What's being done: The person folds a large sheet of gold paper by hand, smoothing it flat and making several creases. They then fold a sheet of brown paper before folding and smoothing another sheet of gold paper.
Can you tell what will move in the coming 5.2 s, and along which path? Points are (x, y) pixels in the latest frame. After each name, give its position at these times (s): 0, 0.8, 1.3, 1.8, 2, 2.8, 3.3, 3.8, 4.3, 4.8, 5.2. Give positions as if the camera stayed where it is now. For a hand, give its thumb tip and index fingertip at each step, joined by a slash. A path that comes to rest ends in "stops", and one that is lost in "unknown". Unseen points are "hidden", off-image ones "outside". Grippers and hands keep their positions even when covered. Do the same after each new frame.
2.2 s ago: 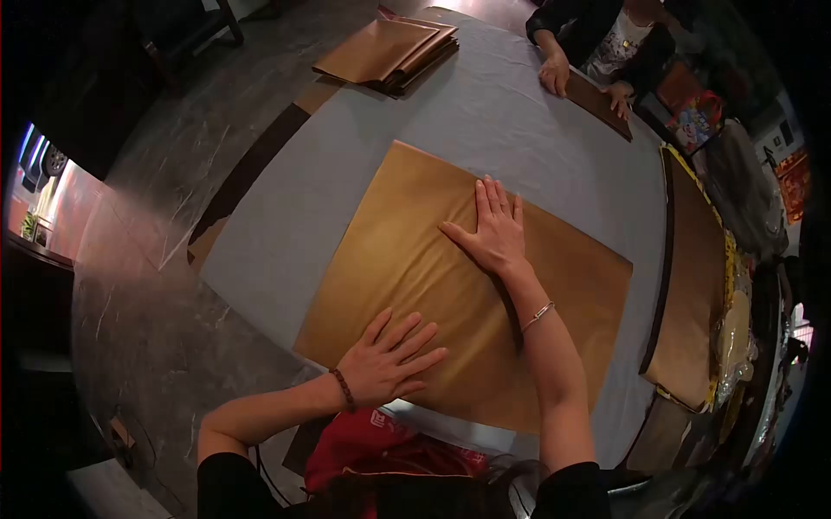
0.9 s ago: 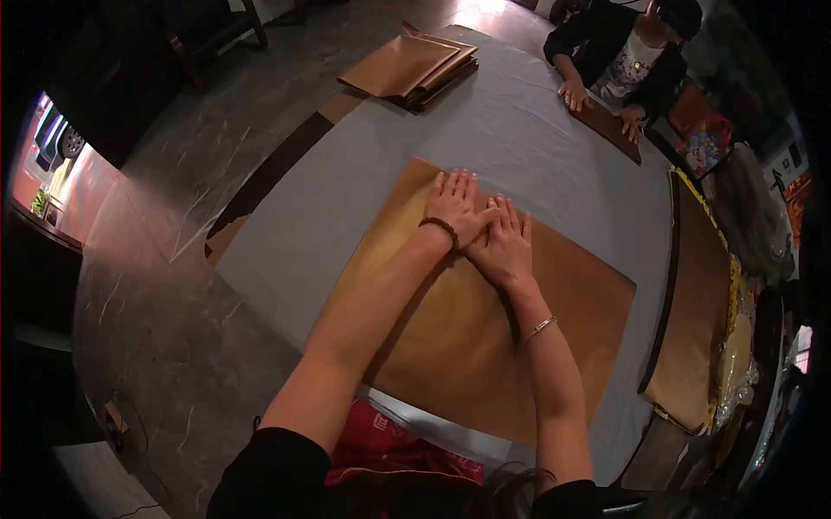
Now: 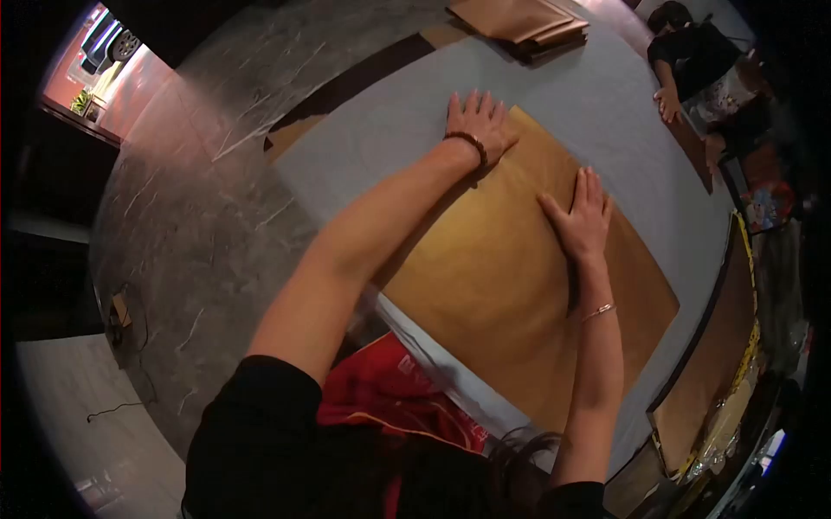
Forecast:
large gold paper sheet: (530, 266) (530, 266) (530, 266) (530, 266) (530, 266) (530, 266) (530, 266) (530, 266) (544, 270) (562, 304) (532, 336)
left hand: (518, 142)/(499, 106) (475, 289)/(496, 248) (475, 288)/(495, 248) (472, 287)/(496, 247) (472, 287)/(495, 248) (479, 293)/(496, 248) (475, 285)/(495, 247) (477, 285)/(496, 246) (475, 283)/(494, 244) (489, 286)/(516, 252) (482, 462)/(524, 455)
right hand: (542, 198)/(585, 170) (540, 198)/(586, 170) (635, 271)/(649, 251) (582, 325)/(619, 304) (532, 364)/(571, 339) (587, 332)/(614, 315) (612, 397)/(633, 391) (625, 402)/(637, 402) (605, 411)/(607, 400) (600, 475)/(625, 451) (539, 498)/(571, 476)

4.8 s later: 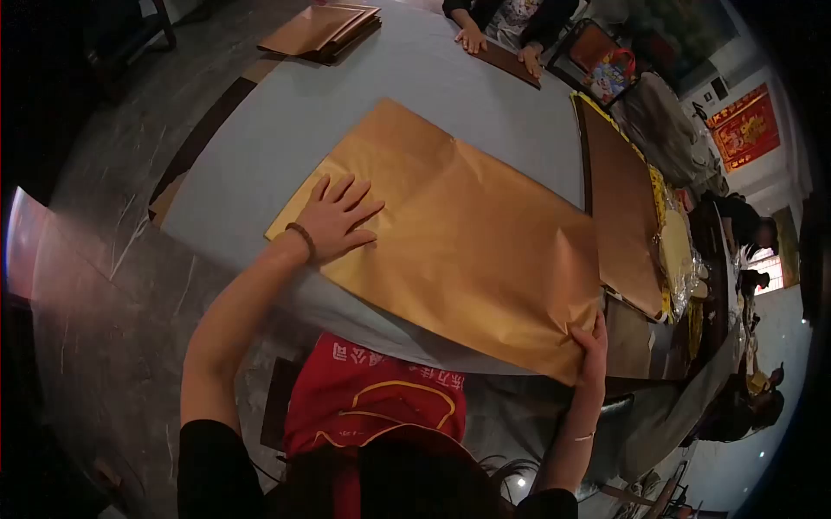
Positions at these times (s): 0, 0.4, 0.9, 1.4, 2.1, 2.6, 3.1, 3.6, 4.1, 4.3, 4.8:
large gold paper sheet: (448, 234) (439, 268) (436, 290) (419, 280) (382, 206) (373, 229) (379, 226) (378, 235) (390, 231) (392, 234) (394, 239)
left hand: (367, 236)/(374, 200) (454, 379)/(483, 347) (397, 369)/(428, 358) (327, 329)/(379, 322) (289, 213)/(302, 213) (284, 209)/(296, 214) (302, 183)/(309, 198) (307, 181)/(308, 190) (283, 226)/(275, 194) (287, 220)/(283, 186) (288, 222)/(286, 180)
right hand: (572, 330)/(579, 300) (535, 382)/(549, 350) (549, 383)/(551, 370) (518, 282)/(523, 258) (496, 256)/(491, 259) (496, 254)/(494, 249) (483, 284)/(483, 268) (477, 305)/(479, 300) (486, 309)/(489, 302) (485, 319)/(488, 310) (478, 327)/(484, 321)

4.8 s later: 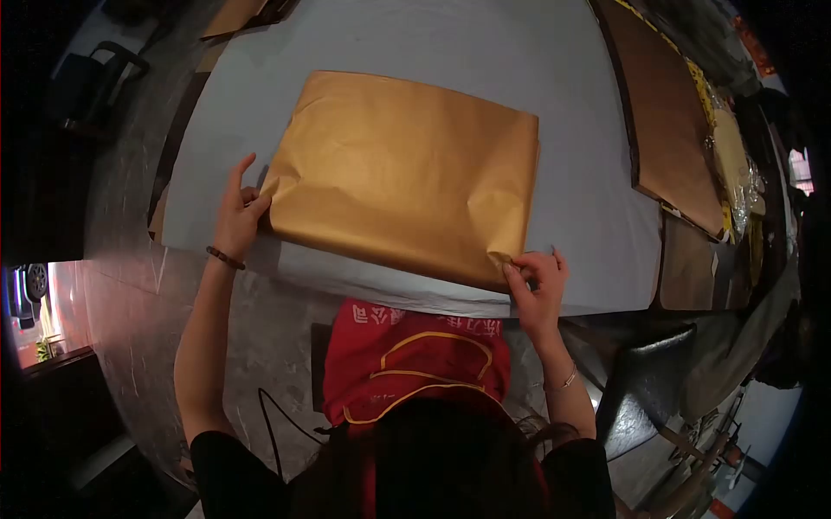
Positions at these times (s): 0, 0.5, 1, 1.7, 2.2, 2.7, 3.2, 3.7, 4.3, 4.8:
large gold paper sheet: (405, 175) (401, 167) (409, 163) (375, 141) (365, 140) (387, 147) (311, 139) (272, 152) outside outside
left hand: (266, 198)/(253, 156) (270, 127)/(278, 90) (275, 99)/(276, 68) (462, 228)/(475, 192) (441, 211)/(449, 184) (441, 247)/(465, 213) (164, 223)/(176, 180) (86, 187)/(95, 151) unknown
right hand: (506, 270)/(513, 262) (443, 303)/(451, 296) (416, 307)/(423, 301) (347, 303)/(343, 279) (340, 304)/(339, 286) (374, 319)/(371, 303) (481, 128)/(480, 102) outside unknown

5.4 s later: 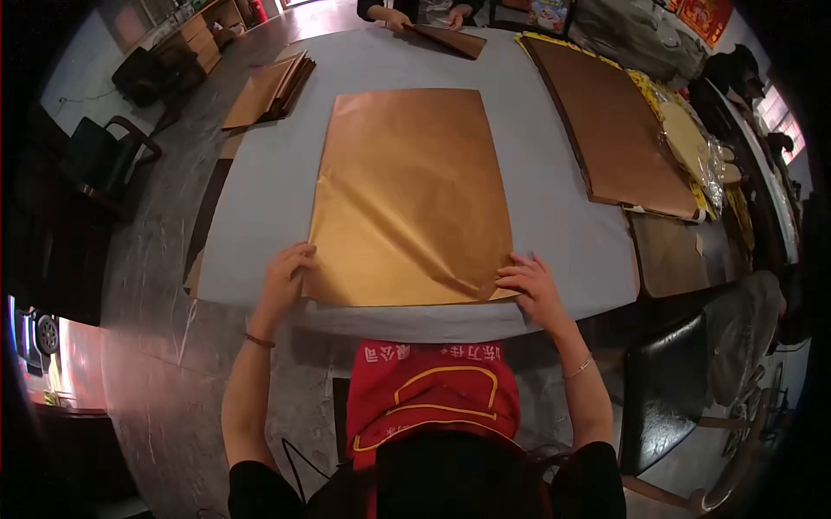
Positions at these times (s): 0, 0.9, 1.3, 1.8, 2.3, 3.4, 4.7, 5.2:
left hand: (304, 266)/(311, 263) (320, 308)/(318, 286) (297, 304)/(292, 288) (319, 308)/(311, 286) (340, 205)/(319, 180) (341, 195)/(315, 173) (333, 330)/(332, 299) (330, 315)/(327, 286)
right hand: (514, 290)/(501, 284) (514, 298)/(513, 282) (489, 280)/(489, 260) (450, 293)/(442, 254) (449, 292)/(442, 255) (435, 257)/(430, 228) (325, 135)/(329, 111) (367, 112)/(364, 91)

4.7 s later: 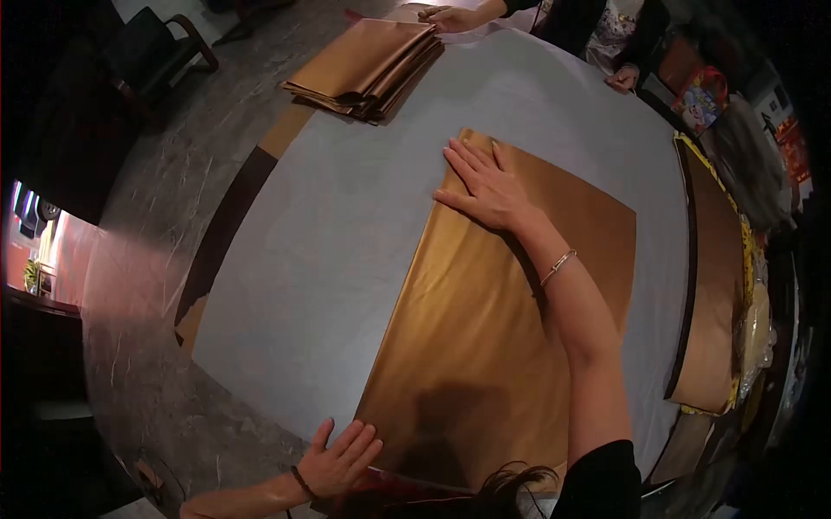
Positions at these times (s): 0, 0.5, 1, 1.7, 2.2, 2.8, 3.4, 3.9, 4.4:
large gold paper sheet: (506, 311) (506, 311) (506, 311) (505, 296) (633, 95) (618, 338) (495, 386) (485, 393) (511, 367)
left hand: (366, 466)/(376, 440) (364, 442)/(373, 422) (409, 361)/(410, 337) (534, 234)/(528, 230) unknown
right hand: (438, 197)/(452, 149) (513, 192)/(522, 153) (518, 416)/(531, 379) (606, 368)/(627, 331) (703, 277)/(690, 218) (733, 477)/(747, 463) (566, 485)/(568, 475) (561, 487)/(562, 478) (600, 445)/(593, 431)

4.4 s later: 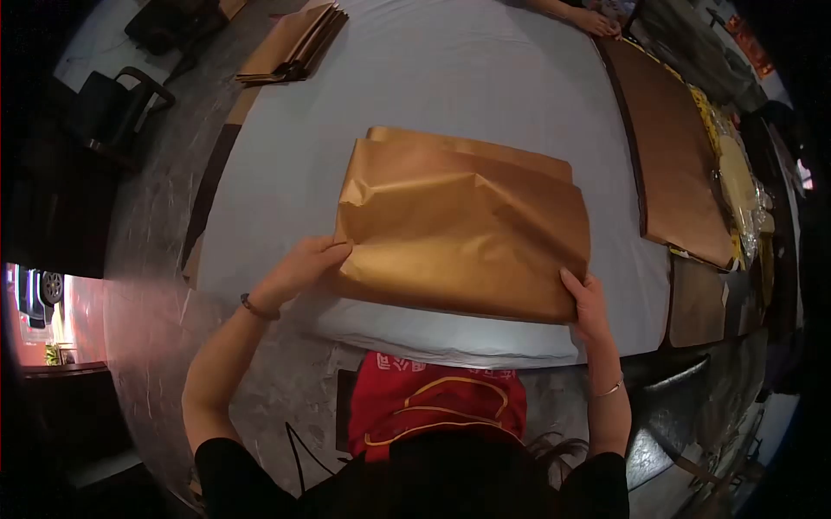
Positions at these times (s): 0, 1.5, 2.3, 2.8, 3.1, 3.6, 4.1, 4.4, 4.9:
large gold paper sheet: (464, 231) (451, 261) (444, 268) (447, 266) (450, 271) (437, 281) stops
left hand: (353, 244)/(353, 262) (331, 266)/(331, 249) (313, 271)/(313, 243) (316, 276)/(320, 246) (323, 275)/(329, 242) (366, 164)/(369, 143) (365, 154)/(367, 140) (367, 160)/(361, 133) (361, 159)/(347, 131)
right hand: (566, 269)/(557, 261) (535, 332)/(547, 285) (573, 239)/(569, 231) (574, 233)/(570, 225) stops

